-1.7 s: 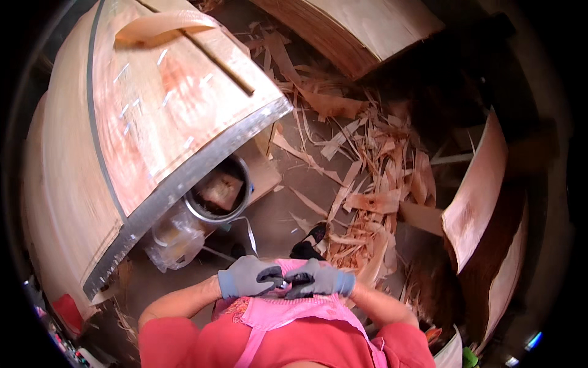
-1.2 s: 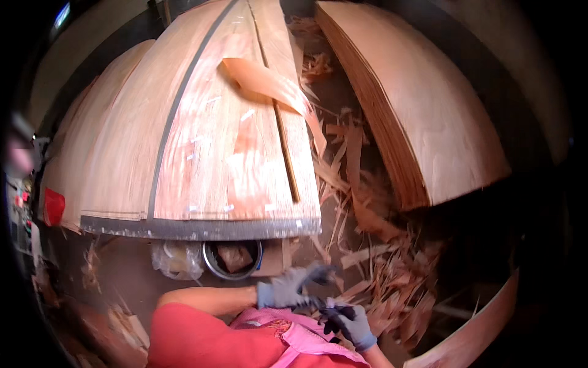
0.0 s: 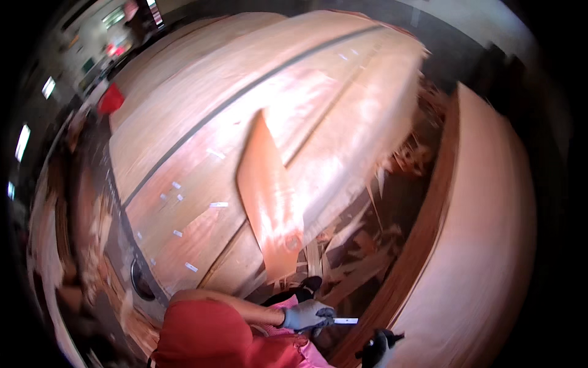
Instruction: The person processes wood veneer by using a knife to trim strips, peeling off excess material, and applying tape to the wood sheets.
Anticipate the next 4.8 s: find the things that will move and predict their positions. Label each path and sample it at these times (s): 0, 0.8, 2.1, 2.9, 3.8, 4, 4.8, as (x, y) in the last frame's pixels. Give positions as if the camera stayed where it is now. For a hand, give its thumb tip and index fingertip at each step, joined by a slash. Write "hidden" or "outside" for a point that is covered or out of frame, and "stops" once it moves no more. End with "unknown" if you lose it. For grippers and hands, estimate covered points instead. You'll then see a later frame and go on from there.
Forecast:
black utility knife: (386, 340) (436, 195) (369, 51) (281, 78) (266, 93) (274, 89) (306, 62)
long white tape strip: (345, 321) hidden (399, 160) stops
left hand: (330, 317)/(329, 322) (343, 265)/(322, 259) (364, 111)/(349, 105) (307, 103)/(290, 101) (307, 97)/(292, 97) (307, 98)/(292, 98) (290, 88)/(277, 86)
right hand: (379, 333)/(378, 329) (430, 199)/(428, 206) (374, 65)/(366, 66) (279, 95)/(268, 98) (265, 105)/(256, 112) (274, 100)/(264, 107) (310, 70)/(301, 75)

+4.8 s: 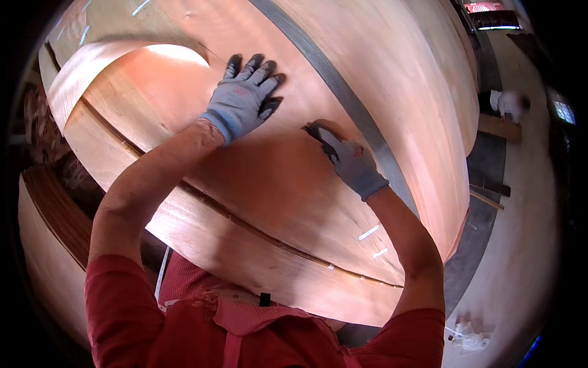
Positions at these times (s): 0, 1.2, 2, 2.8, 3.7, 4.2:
black utility knife: (314, 132) (333, 90) (383, 114) (304, 81) stops
wide curled orange veneer strip: (124, 50) (124, 50) (124, 50) (124, 50) (122, 60) (92, 42)
small triangular veneer offcut: hidden hidden (339, 114) (354, 124) (364, 128) (369, 130)
right hand: (329, 149)/(318, 129) (337, 116)/(338, 94) (370, 110)/(365, 116) (304, 103)/(303, 106) (339, 92)/(333, 88) (347, 158)/(365, 143)

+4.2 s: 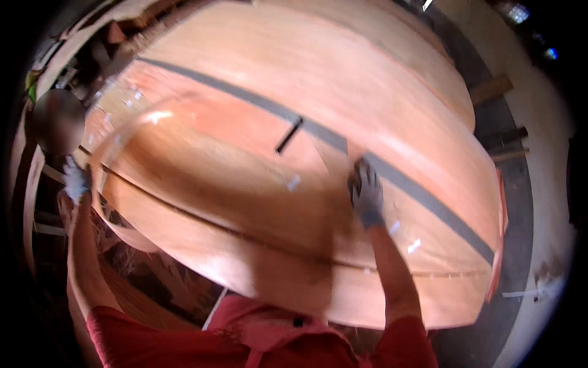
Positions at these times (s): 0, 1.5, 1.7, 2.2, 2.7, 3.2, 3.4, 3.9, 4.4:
long white tape strip: (215, 308) (215, 308) (207, 310) (208, 307) (191, 291) (194, 228) (230, 226) (230, 234) (259, 224)
left hand: (69, 169)/(55, 159) (190, 293)/(198, 291) (195, 310)/(203, 305) (202, 335)/(208, 326) (173, 286)/(180, 286) (200, 218)/(209, 215) (243, 211)/(250, 207) (260, 192)/(267, 195) (312, 178)/(310, 184)
right hand: (347, 177)/(356, 159) (353, 183)/(360, 167) (352, 179)/(358, 164) (352, 186)/(357, 171) (349, 187)/(354, 171) (349, 186)/(354, 172) (348, 187)/(354, 172) (353, 186)/(362, 169) (338, 200)/(348, 175)

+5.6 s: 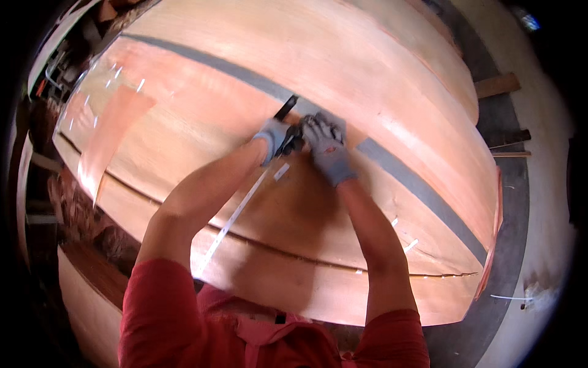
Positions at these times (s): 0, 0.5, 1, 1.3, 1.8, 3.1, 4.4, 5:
black utility knife: (286, 109) (286, 109) (286, 109) (286, 109) (286, 109) (277, 121) (189, 144) (203, 150)
long white tape strip: (241, 208) (201, 215) (219, 220) (210, 215) (211, 207) (89, 227) hidden (199, 344)
left hand: (302, 126)/(302, 133) (236, 136)/(240, 146) (239, 138)/(244, 147) (201, 140)/(206, 146) (202, 123)/(205, 132) (52, 240)/(55, 236) (110, 220)/(93, 205) (90, 164)/(90, 162)
right hand: (312, 141)/(306, 122) (313, 142)/(303, 128) (255, 155)/(242, 131) (252, 156)/(240, 140) (221, 130)/(205, 105) (282, 110)/(298, 96) (206, 152)/(206, 139) (218, 155)/(217, 143)

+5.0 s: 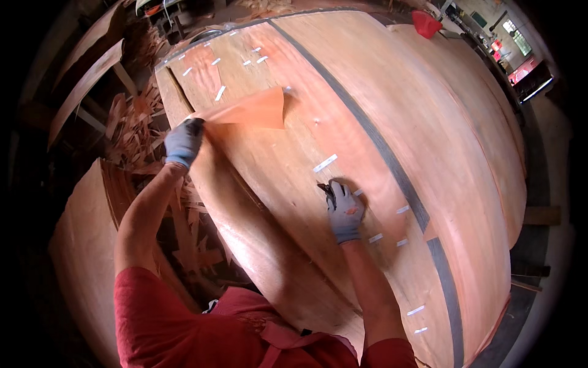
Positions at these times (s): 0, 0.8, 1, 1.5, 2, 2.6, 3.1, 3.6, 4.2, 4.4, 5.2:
black utility knife: (326, 190) (328, 186) (343, 187) (307, 143) (215, 59) (222, 55) (234, 57) (228, 60) (228, 58) (220, 54) (209, 54)
wide curled orange veneer strip: (241, 111) (106, 197) (101, 191) (91, 179) (96, 148) (107, 124) (107, 112) (94, 87) hidden hidden hidden
left hand: (196, 125)/(195, 123) (74, 198)/(75, 199) (70, 199)/(72, 199) (72, 191)/(73, 190) (76, 146)/(77, 147) (96, 126)/(97, 128) (100, 113)/(101, 113) (79, 82)/(78, 82) (184, 28)/(190, 22) (226, 23)/(236, 15) (243, 47)/(257, 48)
right hand: (328, 196)/(331, 185) (334, 187)/(335, 177) (348, 188)/(347, 174) (306, 146)/(314, 139) (219, 65)/(221, 57) (225, 61)/(229, 51) (235, 67)/(240, 56) (228, 66)/(235, 59) (226, 61)/(234, 56) (218, 57)/(227, 53) (208, 52)/(213, 52)

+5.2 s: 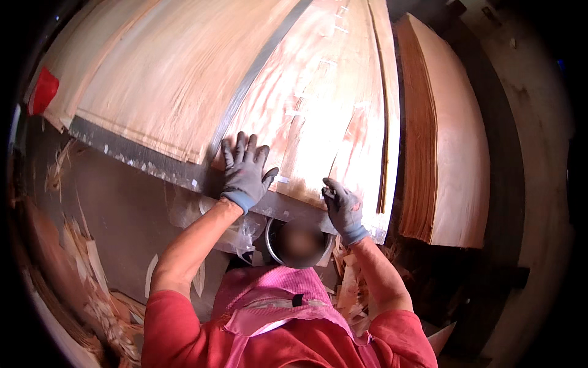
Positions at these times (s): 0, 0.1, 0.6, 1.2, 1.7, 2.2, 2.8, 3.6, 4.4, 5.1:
black utility knife: (328, 193) (321, 198) (359, 208) (390, 196) (363, 243) (357, 251) (355, 238) (333, 186) (352, 220) hidden
long thin bamboo stick: (384, 97) (384, 97) (384, 97) (387, 99) (387, 123) (390, 132) (396, 112) (391, 110) stops
large taped veneer sheet: (317, 97) (317, 97) (317, 97) (319, 95) (325, 101) (334, 111) (340, 101) (351, 91) (318, 93) (318, 93)
narrow tan veneer offcut: hidden hidden hidden hidden hidden (267, 167) (267, 167) (268, 107) (97, 275) hidden
left hand: (276, 169)/(270, 143) (286, 160)/(282, 131) (283, 160)/(288, 137) (223, 162)/(213, 150) (217, 146)/(212, 135) (280, 100)/(278, 86) (320, 131)/(315, 114) (223, 149)/(216, 136) (84, 262)/(81, 261) (106, 251)/(90, 247)
right hand: (327, 197)/(328, 182) (321, 200)/(322, 186) (358, 205)/(365, 194) (387, 197)/(386, 193) (357, 241)/(357, 231) (353, 259)/(364, 242) (342, 233)/(373, 209) (327, 185)/(333, 170) (346, 219)/(352, 206) (360, 241)/(358, 236)

